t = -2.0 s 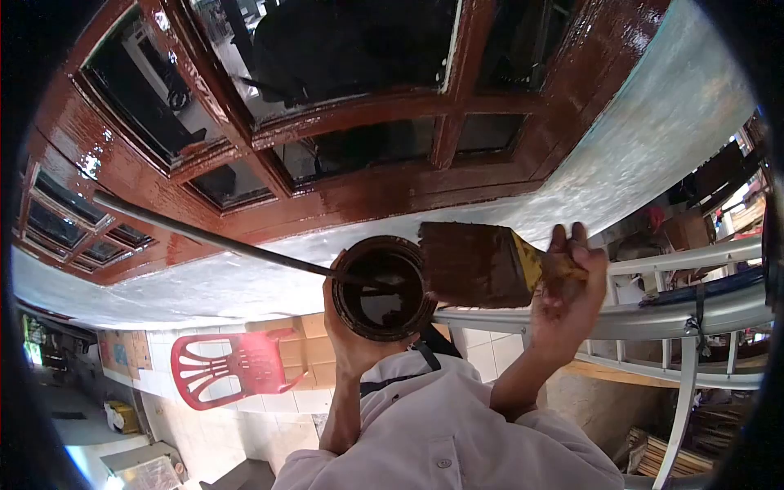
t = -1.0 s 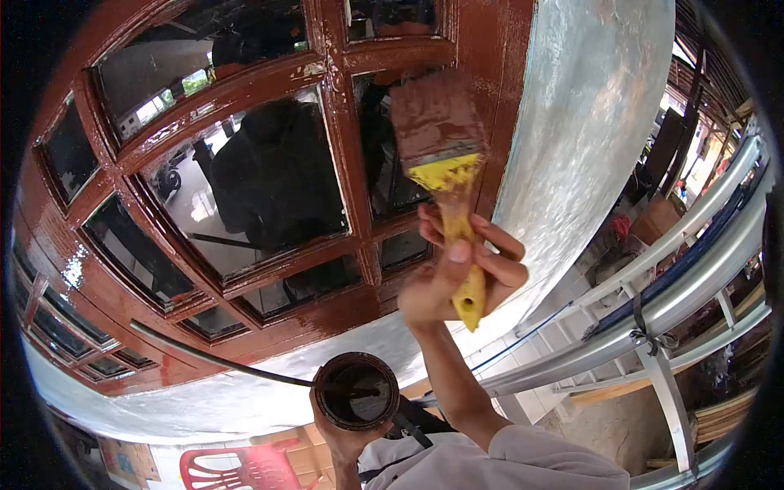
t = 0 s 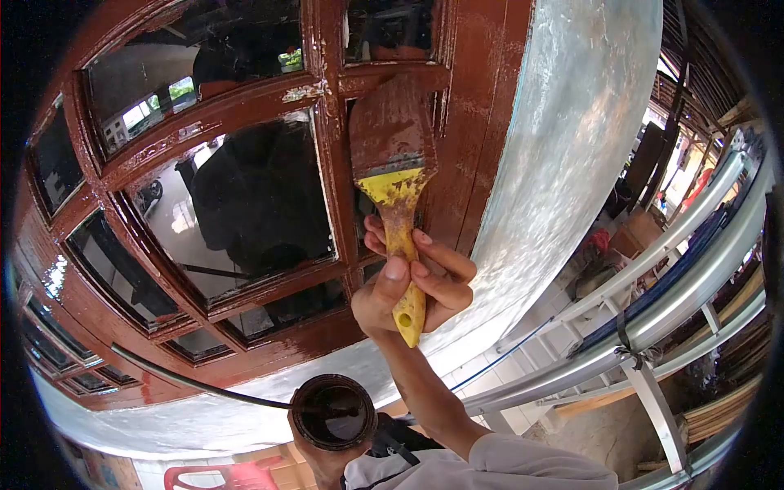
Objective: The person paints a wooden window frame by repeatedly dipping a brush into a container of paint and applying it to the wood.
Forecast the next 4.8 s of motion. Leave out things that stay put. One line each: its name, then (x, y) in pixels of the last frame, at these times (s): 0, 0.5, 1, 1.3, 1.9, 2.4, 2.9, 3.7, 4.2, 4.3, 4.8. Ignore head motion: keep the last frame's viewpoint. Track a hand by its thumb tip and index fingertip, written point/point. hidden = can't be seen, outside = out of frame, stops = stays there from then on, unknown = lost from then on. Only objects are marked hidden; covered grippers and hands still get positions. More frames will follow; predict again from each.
yellow-handled paintbrush: (397, 196) (421, 196) (405, 195) (405, 195) (409, 194) (404, 194) (413, 193) (414, 192) (404, 192) (404, 192) (492, 206)
left hand: (381, 439)/(300, 394) (368, 442)/(298, 399) stops
right hand: (391, 263)/(424, 264) (416, 252)/(443, 256) (425, 254)/(444, 259) (430, 254)/(447, 262) (457, 244)/(457, 251) (427, 250)/(447, 261) (427, 255)/(449, 262) (459, 242)/(462, 254) (420, 250)/(446, 256) (415, 248)/(442, 255) (529, 261)/(521, 274)

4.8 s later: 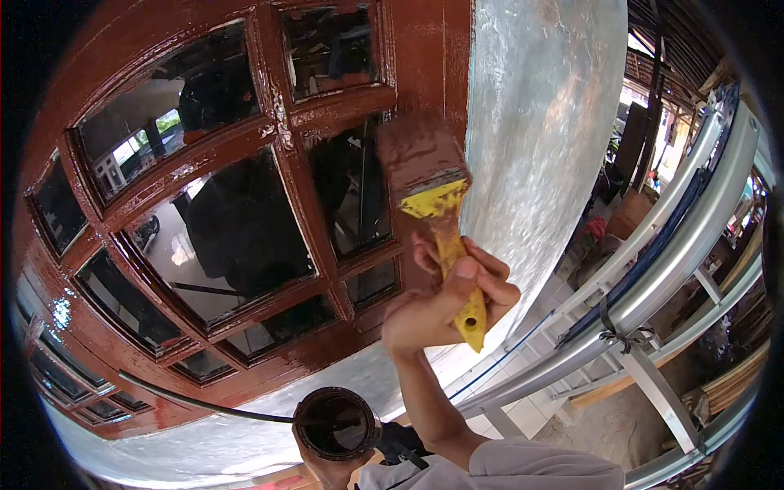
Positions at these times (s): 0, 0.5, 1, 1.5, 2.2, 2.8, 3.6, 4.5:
yellow-handled paintbrush: (439, 211) (402, 196) (380, 200) (376, 203) (467, 160) (456, 106) (486, 60) (461, 74)
left hand: (376, 449)/(307, 408) (386, 452)/(301, 403) (372, 455)/(303, 410) (380, 460)/(303, 410) (373, 455)/(301, 411) (363, 456)/(295, 411) stops
right hand: (477, 258)/(479, 272) (435, 238)/(449, 250) (411, 243)/(427, 255) (411, 248)/(425, 261) (535, 192)/(534, 202) (533, 109)/(539, 124) (543, 70)/(554, 61) (514, 97)/(527, 73)

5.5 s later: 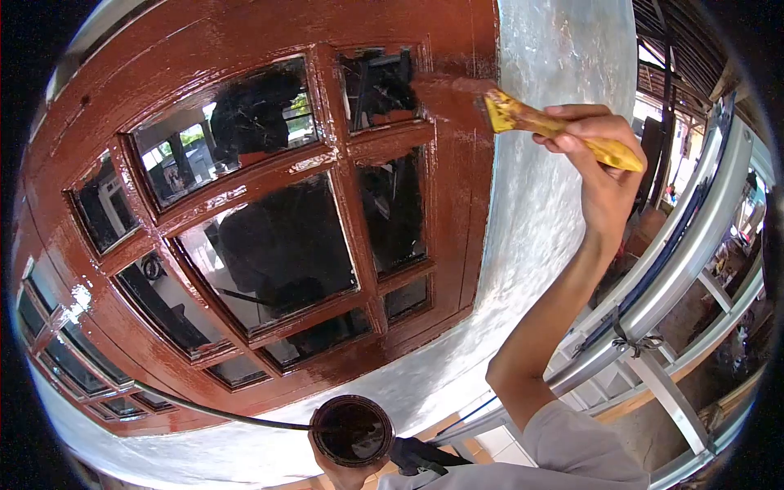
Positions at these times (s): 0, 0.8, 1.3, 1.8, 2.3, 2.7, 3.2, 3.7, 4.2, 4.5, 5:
yellow-handled paintbrush: (517, 115) (447, 93) (370, 358) (375, 413) (381, 413) (369, 425) (347, 433) (347, 434) (348, 436) (347, 440) (345, 442)
can of brown paint with stirring rod: (352, 431) (348, 436) (341, 436) (345, 437) (351, 439) (344, 441) (335, 444) (340, 440) (345, 444) stops
left hand: (392, 457)/(320, 411) (386, 462)/(315, 422) (382, 456)/(312, 421) (385, 458)/(316, 422) (386, 460)/(317, 427) (380, 462)/(313, 426) (371, 464)/(302, 428) (373, 461)/(307, 424) (376, 468)/(311, 430) stops
right hand: (557, 141)/(570, 129) (540, 108)/(547, 96) (421, 313)/(432, 297) (399, 381)/(413, 370) (414, 394)/(419, 382) (402, 425)/(402, 410) (378, 432)/(371, 417) (381, 437)/(372, 424) (376, 446)/(366, 437) (372, 451)/(360, 445) (363, 454)/(351, 449)

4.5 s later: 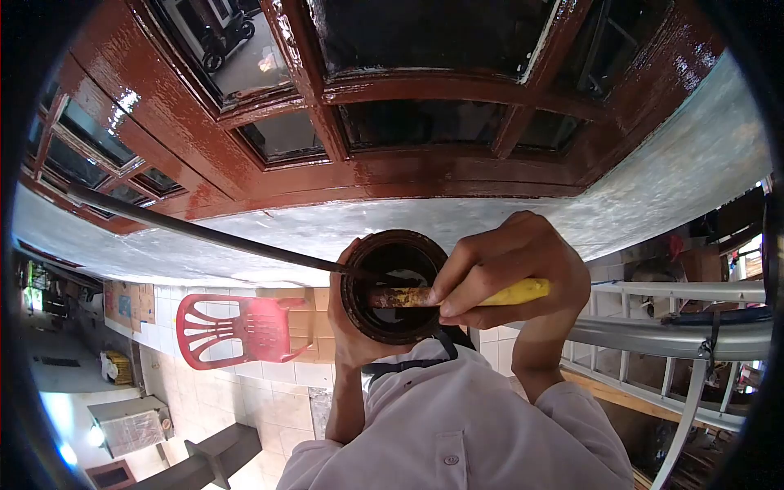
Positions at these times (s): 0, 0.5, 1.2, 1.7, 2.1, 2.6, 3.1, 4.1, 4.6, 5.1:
yellow-handled paintbrush: (431, 296) (423, 298) (421, 293) (454, 278) (473, 272) (512, 289) (513, 280) (523, 244) (512, 288) (521, 234)
can of brown paint with stirring rod: (397, 287) (394, 286) (396, 287) (400, 285) (401, 279) (429, 274) (434, 276) (434, 273) stops
left hand: (425, 334)/(359, 245) (421, 334)/(356, 251) (418, 340)/(361, 259) (422, 343)/(359, 262) (433, 331)/(360, 249) (455, 325)/(397, 242) (456, 328)/(401, 247) (459, 327)/(395, 230) (456, 324)/(392, 229) unknown
right hand: (461, 329)/(453, 315) (441, 327)/(431, 313) (434, 320)/(427, 306) (482, 285)/(495, 255) (503, 252)/(521, 247) (527, 276)/(551, 272) (557, 246)/(569, 235) (588, 217)/(584, 219) (562, 253)/(580, 254) (572, 201)/(568, 201)

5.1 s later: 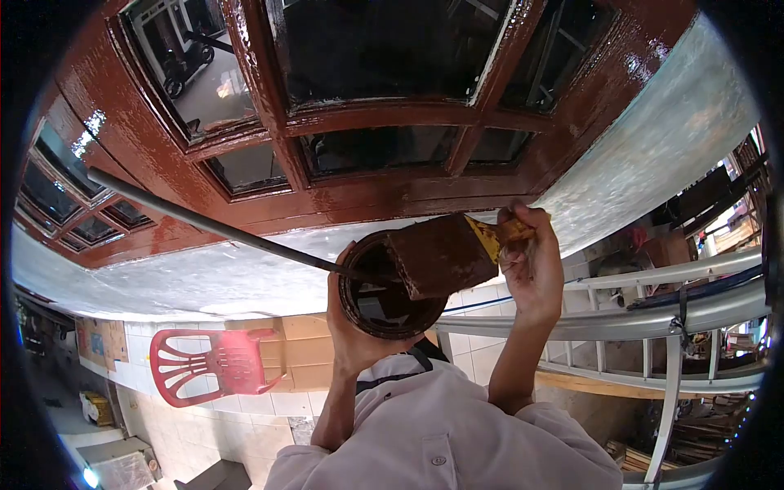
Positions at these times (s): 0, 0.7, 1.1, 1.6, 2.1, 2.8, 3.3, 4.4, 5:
yellow-handled paintbrush: (478, 245) (501, 230) (495, 277) (514, 300) (500, 243) (609, 168) (523, 162) (522, 152) (532, 142)
can of brown paint with stirring rod: (396, 286) (397, 284) (390, 276) (393, 277) (396, 276) (394, 285) (367, 286) (361, 273) (364, 274)
right hand: (523, 209)/(520, 210) (545, 223)/(541, 227) (562, 256)/(561, 262) (578, 298)/(587, 301) (554, 230)/(550, 229) (634, 255)/(646, 261) (520, 232)/(551, 239) (519, 237)/(552, 223) (540, 218)/(575, 198)

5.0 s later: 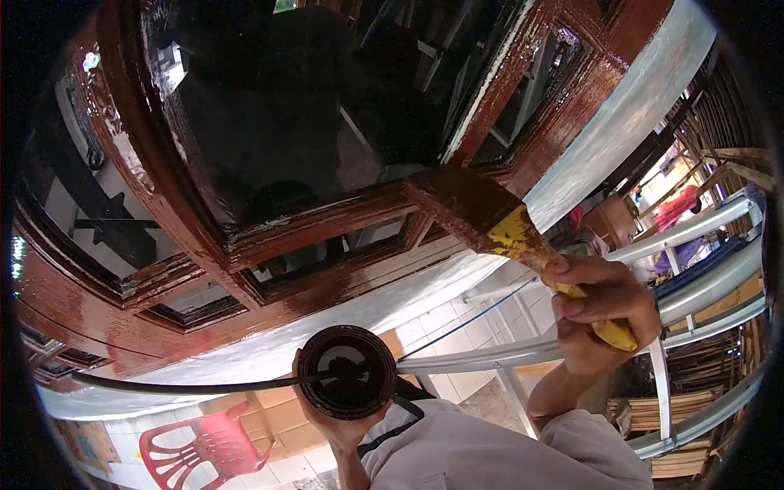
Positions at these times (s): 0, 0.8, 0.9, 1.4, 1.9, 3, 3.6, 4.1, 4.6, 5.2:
yellow-handled paintbrush: (521, 243) (513, 243) (511, 242) (515, 237) (561, 225) (503, 255) (500, 261) (493, 264) (479, 267) (480, 270)
left hand: (391, 401)/(302, 358) (387, 400)/(303, 360) (388, 401)/(302, 359) (387, 401)/(300, 358) (386, 401)/(300, 359) (389, 405)/(300, 362) (393, 406)/(303, 363) (387, 406)/(302, 364) (386, 408)/(302, 366) (381, 414)/(298, 371)
right hand: (538, 324)/(572, 303) (546, 301)/(567, 300) (540, 305)/(564, 297) (567, 275)/(584, 272) (617, 262)/(627, 263) (535, 305)/(558, 305) (516, 326)/(531, 329) (496, 334)/(520, 335) (485, 331)/(507, 332) (467, 339)/(490, 349)

